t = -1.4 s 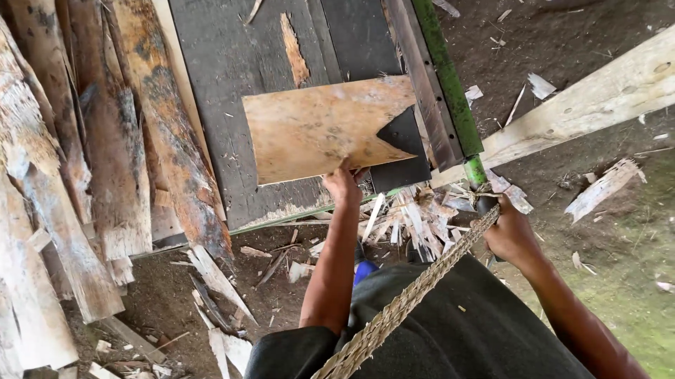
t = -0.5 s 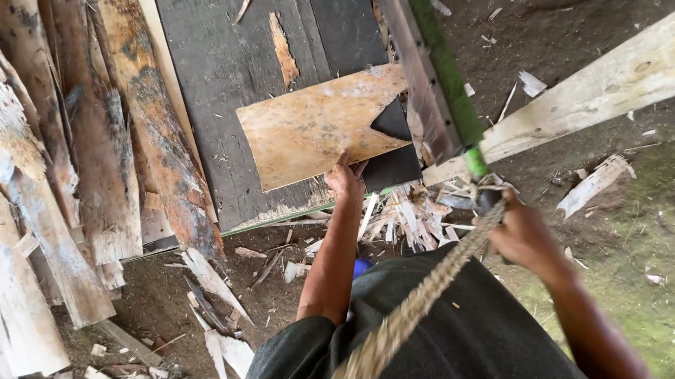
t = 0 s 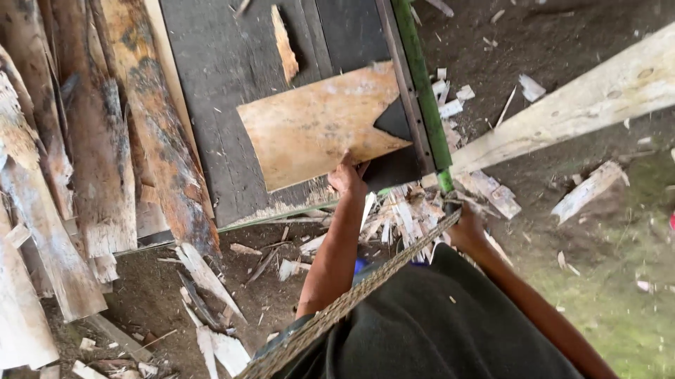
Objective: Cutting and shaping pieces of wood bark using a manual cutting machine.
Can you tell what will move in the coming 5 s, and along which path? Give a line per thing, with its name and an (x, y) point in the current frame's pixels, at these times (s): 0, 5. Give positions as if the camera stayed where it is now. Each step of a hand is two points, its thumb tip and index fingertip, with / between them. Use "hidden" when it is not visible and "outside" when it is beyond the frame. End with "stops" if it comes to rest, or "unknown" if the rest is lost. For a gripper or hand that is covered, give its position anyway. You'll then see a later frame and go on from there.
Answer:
left hand: (347, 152)/(345, 152) (68, 348)/(82, 339)

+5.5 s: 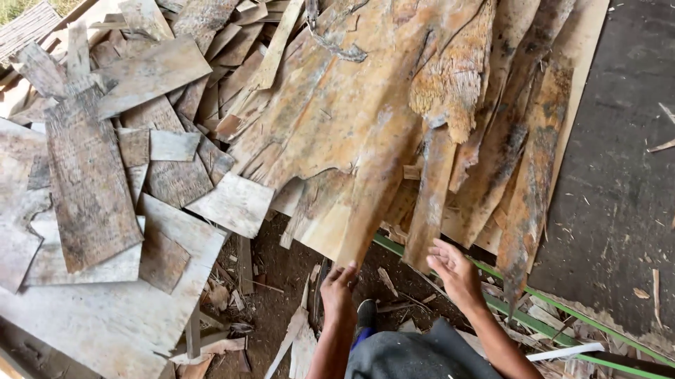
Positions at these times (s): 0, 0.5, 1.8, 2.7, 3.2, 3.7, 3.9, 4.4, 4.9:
large ragged orange bark sheet: (337, 100) (337, 100) (365, 91) (338, 66) (386, 99) (531, 136) (514, 150) (494, 163) (496, 159)
left hand: (347, 262)/(350, 265) (324, 246)/(311, 242) (312, 171)/(308, 174) (297, 165)/(311, 174) (358, 196)/(359, 185) (433, 228)/(432, 209) (427, 238)/(426, 217) (380, 208)/(381, 198) (386, 213)/(386, 201)
right hand: (431, 256)/(436, 238) (399, 232)/(404, 210) (361, 232)/(371, 209) (315, 154)/(323, 150) (382, 134)/(381, 131) (578, 205)/(604, 186) (549, 240)/(581, 222) (501, 256)/(498, 254) (506, 257)/(500, 258)

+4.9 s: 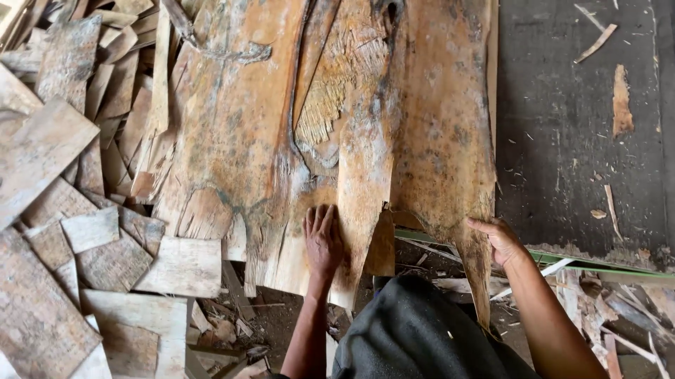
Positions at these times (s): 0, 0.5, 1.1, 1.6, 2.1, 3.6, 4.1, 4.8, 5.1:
large ragged orange bark sheet: (432, 121) (406, 103) (437, 104) (459, 94) (525, 104) (600, 168) (536, 179) (618, 208) (644, 202)
left hand: (331, 219)/(328, 204) (299, 206)/(290, 194) (339, 197)/(343, 184) (317, 149)/(288, 133) (302, 144)/(275, 137) (418, 282)/(417, 275) (393, 292)/(389, 287) (454, 341)/(444, 333) (494, 322)/(483, 314)
right hand: (469, 220)/(466, 217) (464, 188)/(465, 187) (499, 196)/(500, 192) (520, 192)/(524, 192) (585, 206)/(595, 213) (606, 291)/(619, 283) (558, 290)/(568, 278) (628, 329)/(624, 325) (657, 321)/(657, 316)

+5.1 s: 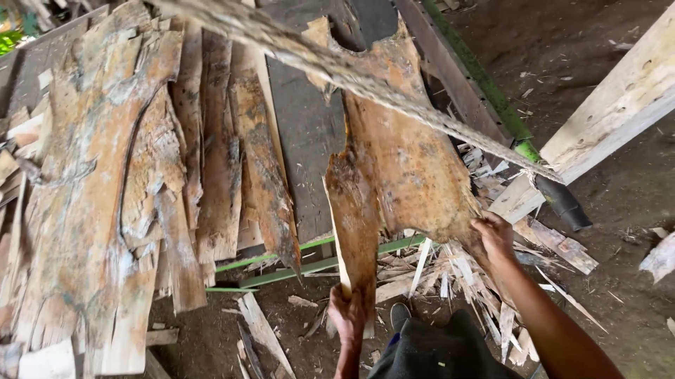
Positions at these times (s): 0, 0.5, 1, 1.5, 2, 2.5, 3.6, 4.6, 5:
green cutter lever with blade and black handle: (480, 89) (480, 89) (477, 52) (478, 54) (480, 63) (471, 79) (474, 93) (479, 91) (495, 75)
large ragged orange bark sheet: (395, 147) (396, 108) (394, 85) (390, 80) (392, 89) (392, 85) (395, 89) (405, 82) (403, 77)
left hand: (354, 290)/(346, 288) (374, 264)/(369, 262) (365, 205)/(362, 205) (367, 184)/(359, 184) (369, 185)/(363, 187) (368, 189)/(361, 190) (363, 176)/(359, 174) (538, 232)/(528, 204) (409, 173)/(381, 158)
right hand: (473, 221)/(476, 217) (553, 179)/(529, 180) (537, 171)/(531, 152) (537, 173)/(535, 156) (541, 183)/(540, 170) (518, 201)/(522, 187) (516, 209)/(522, 192) (517, 217)/(519, 203) (532, 199)/(537, 181)

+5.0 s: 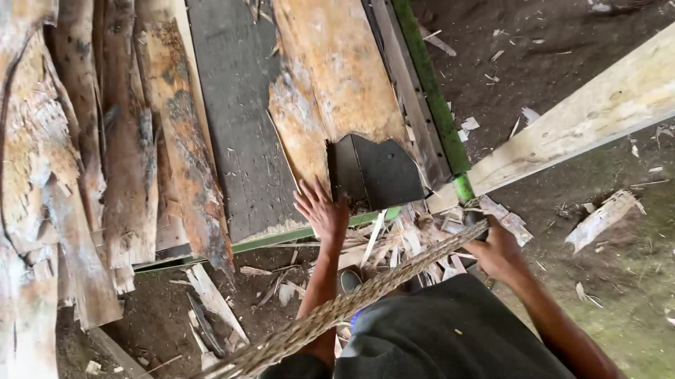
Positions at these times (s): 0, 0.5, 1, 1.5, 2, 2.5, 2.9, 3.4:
green cutter lever with blade and black handle: (432, 105) (442, 101) (402, 110) stops
large ragged orange bark sheet: (335, 74) (339, 78) (346, 105) (315, 91) (315, 91) (310, 94) (319, 116) (308, 106)
left hand: (344, 192)/(310, 177) (299, 198)/(294, 178) (336, 206)/(328, 191) (417, 200)/(407, 175) (380, 203)/(375, 180) (293, 245)/(288, 240) (285, 271)/(286, 259) (296, 268)/(296, 262)
right hand: (466, 243)/(477, 217) (494, 225)/(483, 214) (453, 204)/(457, 199) (424, 234)/(421, 209) (434, 225)/(433, 216) (420, 227)/(426, 214) (403, 231)/(400, 225) (374, 201)/(383, 191)

